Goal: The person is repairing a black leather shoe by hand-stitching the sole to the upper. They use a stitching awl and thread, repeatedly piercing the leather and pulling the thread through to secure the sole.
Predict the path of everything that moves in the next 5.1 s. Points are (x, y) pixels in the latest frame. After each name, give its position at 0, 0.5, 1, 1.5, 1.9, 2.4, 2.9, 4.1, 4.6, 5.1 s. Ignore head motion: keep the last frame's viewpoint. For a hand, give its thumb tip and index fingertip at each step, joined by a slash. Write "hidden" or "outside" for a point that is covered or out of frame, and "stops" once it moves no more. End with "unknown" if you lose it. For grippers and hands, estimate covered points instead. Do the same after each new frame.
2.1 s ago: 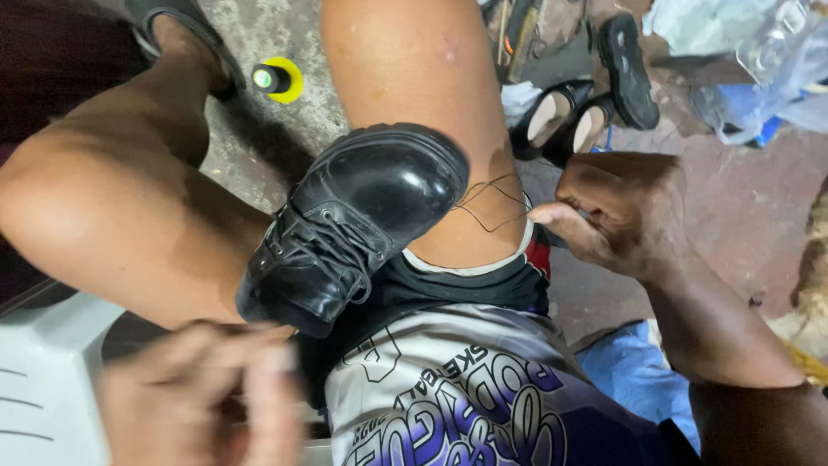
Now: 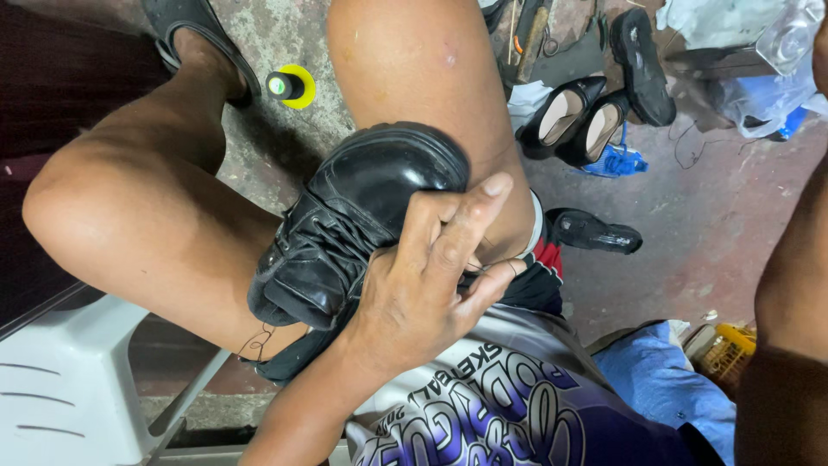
black leather lace-up shoe: (352, 217) (352, 217) (357, 235) (356, 222) (336, 216) (376, 207) (365, 219) (376, 204) (369, 220) (389, 211)
wooden-handled stitching awl: hidden (573, 217) (541, 209) (506, 202) (490, 195) (522, 201) (545, 219) hidden (605, 118) (557, 202)
black stitching thread: (498, 263) (497, 198) (337, 307) (303, 309) (282, 310) (370, 255) (480, 187) hidden (490, 173) (193, 270)
left hand: (515, 272)/(494, 180) (415, 299)/(416, 270) (294, 346)/(294, 341) (312, 329)/(282, 326) (158, 357)/(138, 359) (328, 296)/(312, 307) (313, 288)/(318, 286) (323, 297)/(307, 315) (252, 286)/(52, 245) (446, 242)/(379, 91)
right hand: (791, 65)/(810, 49) (564, 197)/(561, 163) (485, 222)/(529, 138) (448, 221)/(495, 136) (436, 213)/(479, 127) (463, 215)/(509, 130) (485, 260)/(503, 149) (468, 119)/(479, 156) (644, 56)/(598, 56) (511, 191)/(497, 164)

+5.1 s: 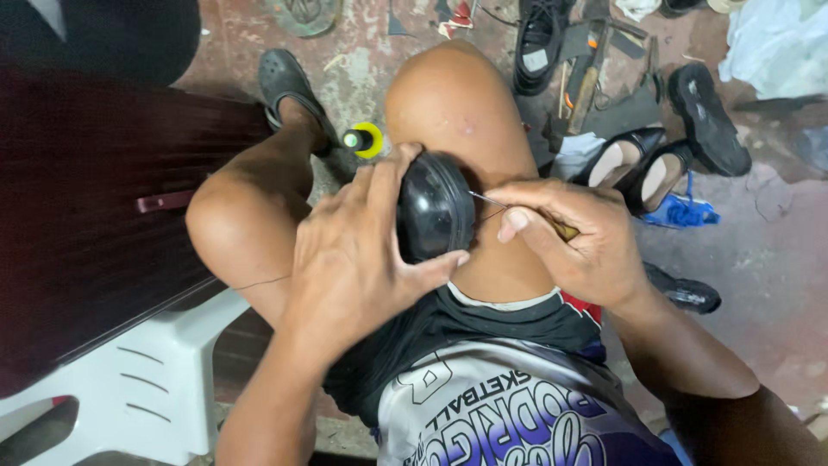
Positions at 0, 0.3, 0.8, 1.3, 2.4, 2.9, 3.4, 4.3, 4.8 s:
black leather lace-up shoe: (411, 233) (394, 237) (403, 234) (409, 234) (400, 221) (402, 219) (443, 217) (468, 217) (452, 230)
wooden-handled stitching awl: (554, 227) (529, 245) (523, 246) (556, 223) (536, 207) (485, 206) (573, 193) (612, 192) (602, 205)
black stitching thread: (494, 214) (494, 214) (494, 214) (494, 214) (494, 214) (494, 214) (494, 214) (334, 345) (328, 356)
left hand: (456, 259)/(401, 144) (441, 267)/(396, 145) (448, 258)/(393, 146) (441, 244)/(409, 144) (439, 234)/(397, 139) (441, 230)/(395, 140) (335, 325)/(288, 266) (291, 379)/(304, 380) (259, 377)/(286, 391)
right hand: (513, 218)/(501, 195) (493, 231)/(470, 211) (504, 245)/(471, 215) (529, 224)/(498, 200) (511, 215)/(487, 211) (480, 206)/(483, 199) (547, 206)/(535, 190) (581, 189)/(581, 177) (569, 211)/(567, 202)

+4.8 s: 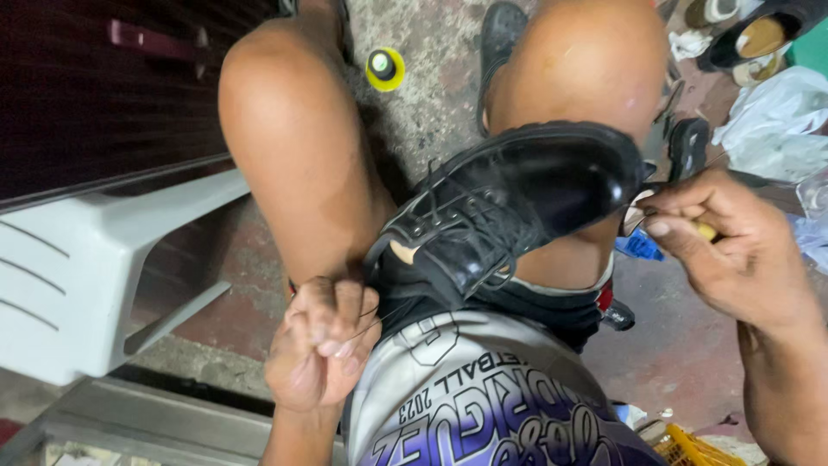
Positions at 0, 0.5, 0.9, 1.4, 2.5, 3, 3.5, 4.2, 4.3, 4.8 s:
black leather lace-up shoe: (505, 207) (495, 219) (498, 209) (498, 220) (475, 210) (458, 206) (472, 200) (469, 208) stops
wooden-handled stitching awl: (692, 227) (673, 230) (672, 226) (663, 232) (635, 221) (626, 241) (623, 223) (587, 230) (585, 226) (582, 233)
black stitching thread: (384, 311) (322, 296) hidden hidden (319, 304) hidden hidden hidden hidden hidden
left hand: (290, 318)/(313, 341) (391, 324)/(378, 299) (356, 299)/(357, 303) (419, 292)/(407, 286) (435, 265)/(450, 248) (424, 260)/(449, 226) (467, 237)/(481, 181) (464, 229)/(477, 186) (464, 228)/(476, 187) (464, 227)/(478, 195)
right hand: (653, 223)/(653, 214) (638, 233)/(633, 215) (638, 223)/(628, 209) (627, 233)/(625, 213) (609, 225)/(608, 210) (598, 235)/(595, 222) (589, 222)/(599, 219) (584, 241)/(592, 219) (587, 238)/(593, 213) (582, 245)/(591, 224)

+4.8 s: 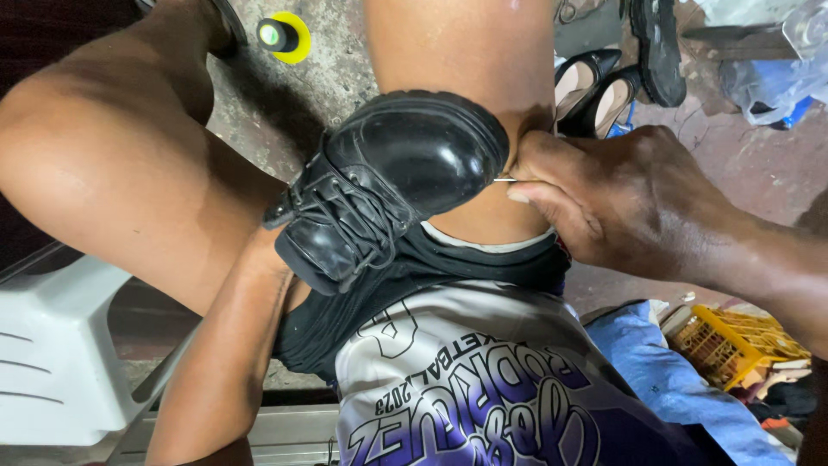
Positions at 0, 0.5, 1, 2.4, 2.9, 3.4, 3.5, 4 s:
black leather lace-up shoe: (388, 184) (391, 180) (390, 185) (402, 199) stops
wooden-handled stitching awl: (524, 181) (517, 177) hidden (641, 195) (576, 232) (611, 215) (618, 212) (656, 195)
black stitching thread: hidden (556, 111) (542, 145) (581, 169) (552, 242) (532, 209) (528, 197) (553, 168)
left hand: (384, 207)/(397, 162) (368, 229)/(383, 196) (367, 229)/(385, 207) (514, 250)/(541, 178) (553, 264)/(551, 182) (562, 284)/(532, 159) (567, 285)/(536, 157) (382, 300)/(340, 269)
right hand: (527, 196)/(533, 168) (508, 193)/(527, 165) (525, 183)/(607, 160) (578, 219)/(588, 206) (542, 260)/(526, 223) outside outside (645, 202)/(632, 155)

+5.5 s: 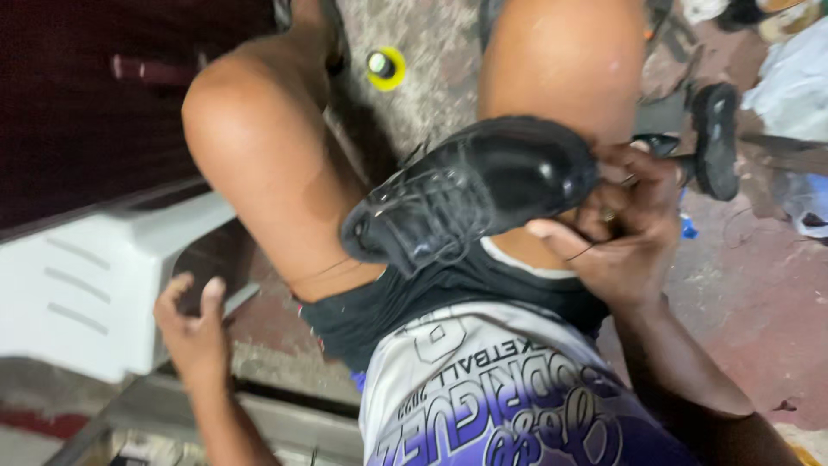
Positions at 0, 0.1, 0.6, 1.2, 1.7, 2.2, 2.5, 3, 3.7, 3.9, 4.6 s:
black leather lace-up shoe: (472, 192) (477, 195) (492, 205) (464, 202) (462, 196) (462, 198) (470, 210) (462, 197) (465, 199) (466, 199) (471, 192)
wooden-handled stitching awl: (608, 214) (613, 223) (620, 234) (616, 246) (576, 219) (667, 164) (719, 132) (684, 184) (659, 221) (653, 221) (608, 197)
black stitching thread: (323, 269) (326, 273) (598, 273) (545, 250) (518, 243) (546, 241) (615, 193) (590, 218) (621, 178) stops
left hand: (205, 282)/(185, 282) (220, 276)/(209, 265) (422, 245)/(425, 234) (400, 246)/(412, 223) (419, 246)/(429, 245) (409, 245)/(422, 237) (303, 230)/(279, 218) (565, 219)/(571, 99) (558, 225)/(568, 97) (553, 224)/(565, 96) (552, 216)/(548, 98)
right hand: (538, 220)/(605, 162) (543, 220)/(616, 160) (555, 252)/(629, 158) (565, 245)/(579, 230) (543, 190)/(564, 201) (630, 124)/(622, 149) (763, 89)/(698, 105) (651, 188)/(631, 172) (612, 222)/(599, 190) (618, 226)/(600, 190) (609, 214)/(583, 183)

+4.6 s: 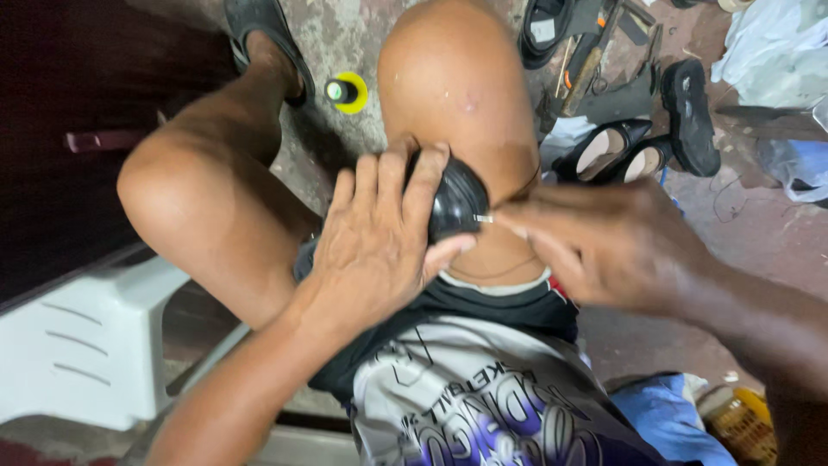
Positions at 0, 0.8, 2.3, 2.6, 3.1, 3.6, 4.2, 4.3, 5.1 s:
black leather lace-up shoe: (414, 220) (409, 221) (471, 203) (467, 204) (439, 214) (435, 219) (425, 218) (433, 215) (445, 211)
wooden-handled stitching awl: (517, 224) (546, 227) (622, 200) (612, 209) (602, 216) (558, 264) stops
black stitching thread: (498, 273) (498, 273) (309, 326) (238, 367) (255, 354) (304, 335) (259, 350) stops
left hand: (473, 245)/(441, 139) (453, 241)/(423, 141) (245, 350)/(237, 348) (302, 329)/(300, 309) (404, 330)/(384, 297) (335, 335)/(304, 305) (339, 329)/(332, 299) (358, 305)/(348, 284) (340, 303)/(335, 300)
right hand: (532, 234)/(502, 206) (516, 235)/(500, 223) (582, 205)/(585, 196) (575, 210)/(575, 201) (573, 214)/(574, 197) (409, 289)/(386, 260) (421, 275)/(392, 253) (413, 276)/(388, 257) (428, 272)/(402, 253)

